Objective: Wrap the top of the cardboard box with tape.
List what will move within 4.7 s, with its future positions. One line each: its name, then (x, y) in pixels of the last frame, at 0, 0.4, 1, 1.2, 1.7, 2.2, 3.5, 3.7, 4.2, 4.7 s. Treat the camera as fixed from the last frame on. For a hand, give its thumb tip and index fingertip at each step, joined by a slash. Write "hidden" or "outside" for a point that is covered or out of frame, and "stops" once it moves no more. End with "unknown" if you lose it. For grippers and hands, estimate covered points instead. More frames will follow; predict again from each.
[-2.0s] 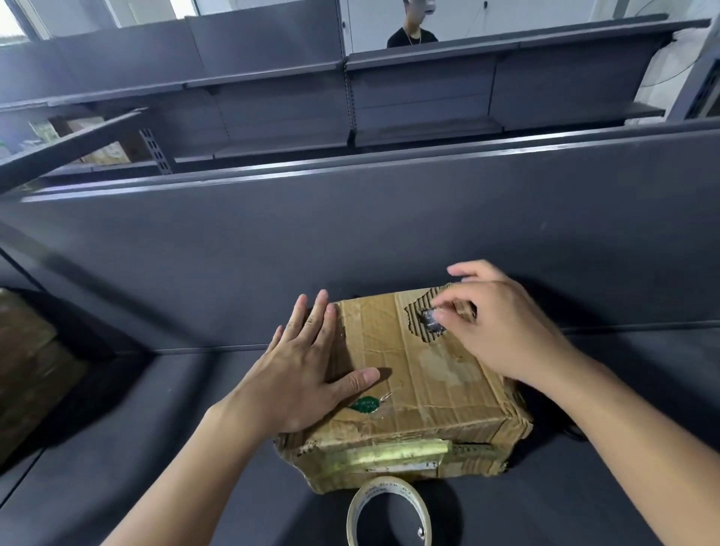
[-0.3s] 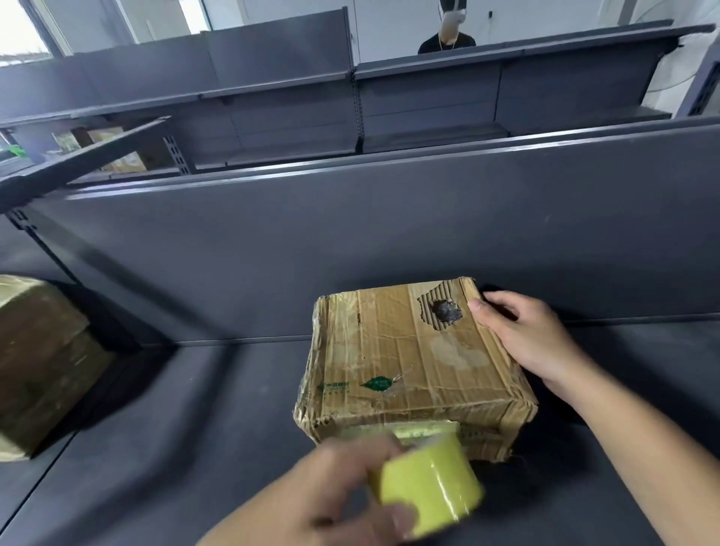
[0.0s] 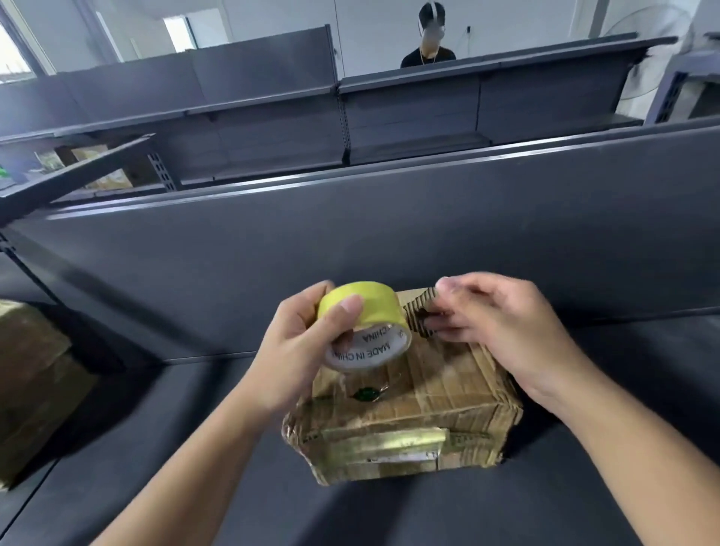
yellow packing tape roll: (364, 325) (386, 318) (381, 314) (379, 311) (380, 311) (379, 319) (384, 309) (386, 310) (387, 313) (376, 339)
left hand: (361, 298)/(341, 329) (403, 310)/(372, 329) (402, 309)/(380, 318) (399, 315)/(382, 316) (399, 315)/(379, 315) (396, 315)/(380, 317) (405, 329)/(375, 338) (408, 329)/(370, 343) (418, 329)/(373, 327) (421, 378)/(376, 287)
right hand: (437, 287)/(431, 291) (408, 317)/(417, 289) (406, 307)/(411, 279) (406, 308)/(414, 281) (413, 308)/(418, 294) (417, 311)/(408, 302) (426, 298)/(420, 312) (431, 301)/(426, 314) (444, 313)/(438, 321) (428, 376)/(434, 378)

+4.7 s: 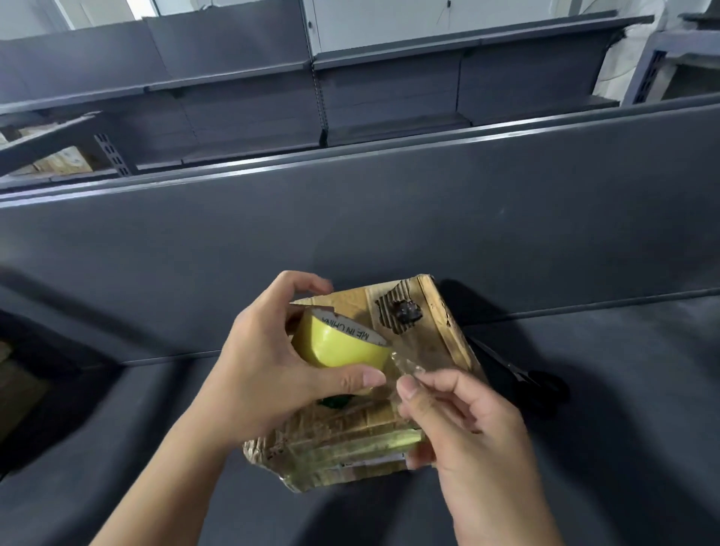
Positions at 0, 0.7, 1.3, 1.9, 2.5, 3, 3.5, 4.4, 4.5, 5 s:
worn brown cardboard box: (366, 394) (366, 394) (366, 394) (366, 394) (367, 382) (377, 430) (376, 432) (380, 430) (380, 431) (387, 449)
yellow packing tape roll: (341, 343) (435, 319) (441, 339) (438, 329) (433, 332) (463, 410) (454, 397) (432, 330) (435, 332) (414, 296)
left hand: (384, 391)/(338, 288) (469, 358)/(436, 274) (468, 376)/(447, 285) (461, 367)/(438, 282) (455, 401)/(395, 297) (463, 489)/(413, 381) (469, 486)/(407, 386) (469, 490)/(409, 390) (470, 486)/(408, 391) (425, 456)/(422, 416)
right hand: (395, 385)/(401, 387) (447, 403)/(447, 401) (443, 417)/(439, 425) (451, 409)/(474, 342) (453, 398)/(462, 369) (475, 409)/(449, 347) (440, 365)/(436, 365) (426, 322)/(437, 327) (425, 315)/(431, 322) (410, 262)/(409, 256)

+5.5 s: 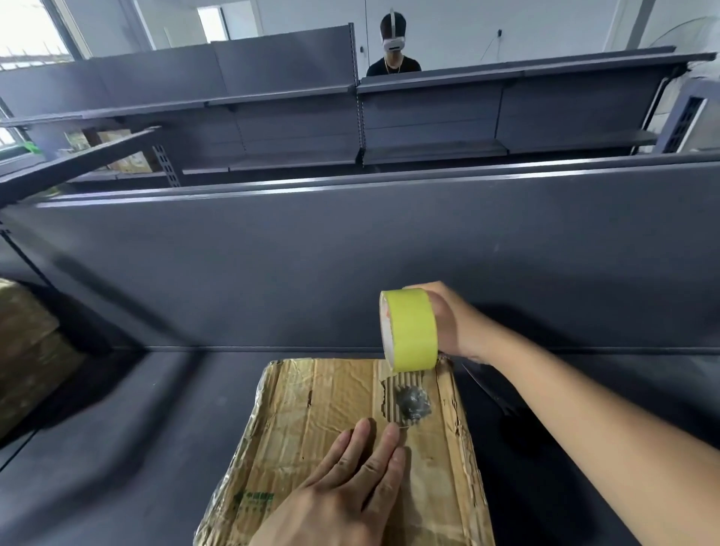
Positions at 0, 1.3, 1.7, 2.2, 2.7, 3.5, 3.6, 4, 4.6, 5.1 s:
worn brown cardboard box: (351, 459) (352, 438) (354, 436) (352, 436) (351, 440) (356, 436) (355, 435) (350, 440) (352, 438) (337, 413)
yellow packing tape roll: (408, 330) (411, 310) (405, 318) (401, 314) (403, 314) (403, 312) (401, 311) (408, 320) (402, 331) (406, 294)
left hand: (392, 492)/(394, 451) (468, 461)/(409, 404) (442, 493)/(436, 440) (427, 471)/(439, 460) (438, 487)/(434, 418) (435, 449)/(440, 369) (433, 447)/(442, 377) (416, 363)/(357, 369) (411, 365)/(345, 375) (405, 348)/(339, 355)
right hand: (397, 316)/(417, 322) (418, 291)/(413, 309) (400, 323)/(403, 327) (390, 317)/(387, 326) (387, 315)/(393, 320) (380, 327)/(388, 337) (379, 326)/(385, 334) (386, 340)/(393, 348) (397, 363)/(403, 367) (388, 308)/(398, 316)

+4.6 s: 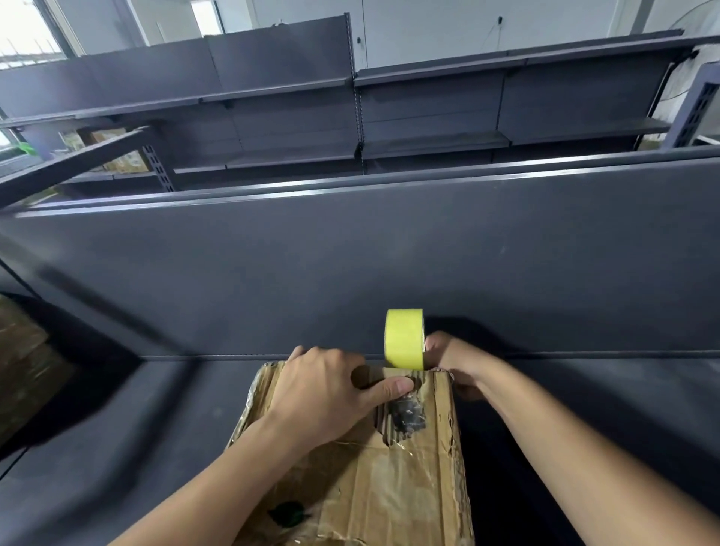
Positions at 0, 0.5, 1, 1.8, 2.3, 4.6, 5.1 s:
worn brown cardboard box: (351, 462) (334, 440) (345, 451) (346, 449) (347, 452) stops
yellow packing tape roll: (404, 339) (407, 303) (394, 402) (407, 373) (403, 318) hidden hidden
left hand: (413, 382)/(343, 392) (406, 370)/(335, 376) (420, 497)/(353, 455) (403, 492)/(357, 399) (407, 500)/(356, 407) (440, 465)/(410, 324) (415, 401)/(352, 374)
right hand: (399, 373)/(405, 378) (388, 318)/(398, 328) (385, 378)/(385, 379) (408, 335)/(419, 358) (403, 284)/(401, 289) unknown

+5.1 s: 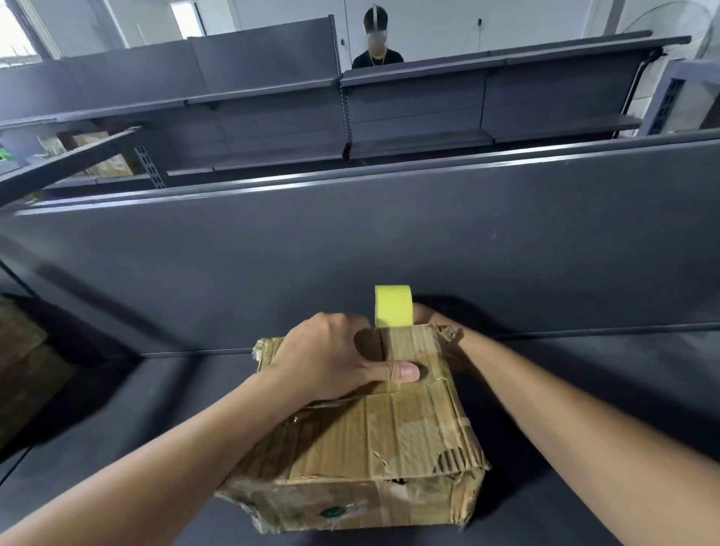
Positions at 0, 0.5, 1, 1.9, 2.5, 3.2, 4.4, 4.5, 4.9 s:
worn brown cardboard box: (360, 428) (358, 425) (347, 406) (341, 410) (355, 437) (358, 451) (368, 460) (367, 461) (377, 450)
yellow packing tape roll: hidden (395, 301) (402, 293) (395, 385) (399, 333) (398, 324) (387, 313) (387, 314) (394, 295)
left hand: (420, 372)/(357, 355) (419, 343)/(343, 352) (418, 343)/(354, 365) (404, 448)/(362, 344) (426, 502)/(374, 367) (438, 519)/(388, 384) (433, 513)/(391, 384) (436, 502)/(388, 379) (448, 491)/(376, 332)

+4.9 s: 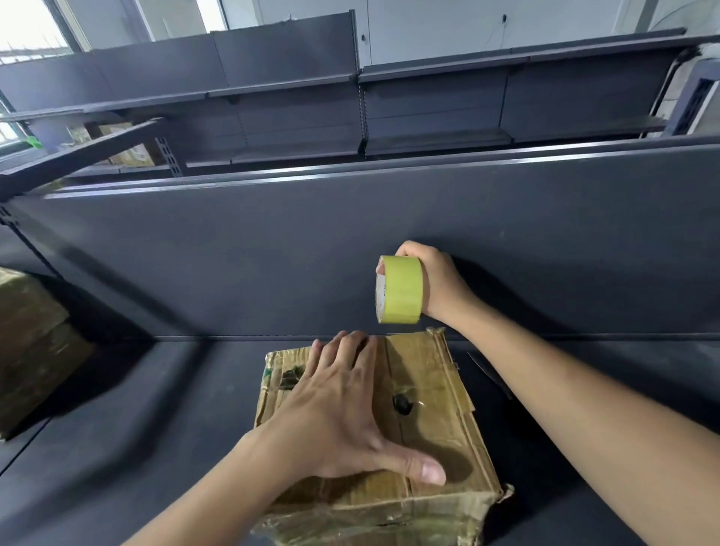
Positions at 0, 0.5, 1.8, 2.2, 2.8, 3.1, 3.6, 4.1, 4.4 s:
worn brown cardboard box: (374, 437) (375, 437) (372, 448) (368, 445) (362, 443) (364, 435) (360, 405) (348, 419) (347, 419)
yellow packing tape roll: (399, 289) (395, 301) (401, 315) (404, 319) (402, 330) (403, 323) (418, 361) (413, 418) (412, 410)
left hand: (439, 480)/(379, 324) (452, 476)/(383, 327) (431, 366)/(376, 366) (423, 342)/(373, 362) (420, 393)/(359, 382) (423, 405)/(349, 370) (437, 434)/(378, 383) (432, 490)/(387, 332) (432, 490)/(391, 335)
right hand: (391, 272)/(407, 280) (396, 280)/(400, 286) (400, 300)/(402, 304) (402, 306)/(405, 312) (400, 353)/(393, 349) (408, 353)/(403, 366) (398, 353)/(377, 322) (390, 398)/(357, 328) (414, 370)/(370, 328)

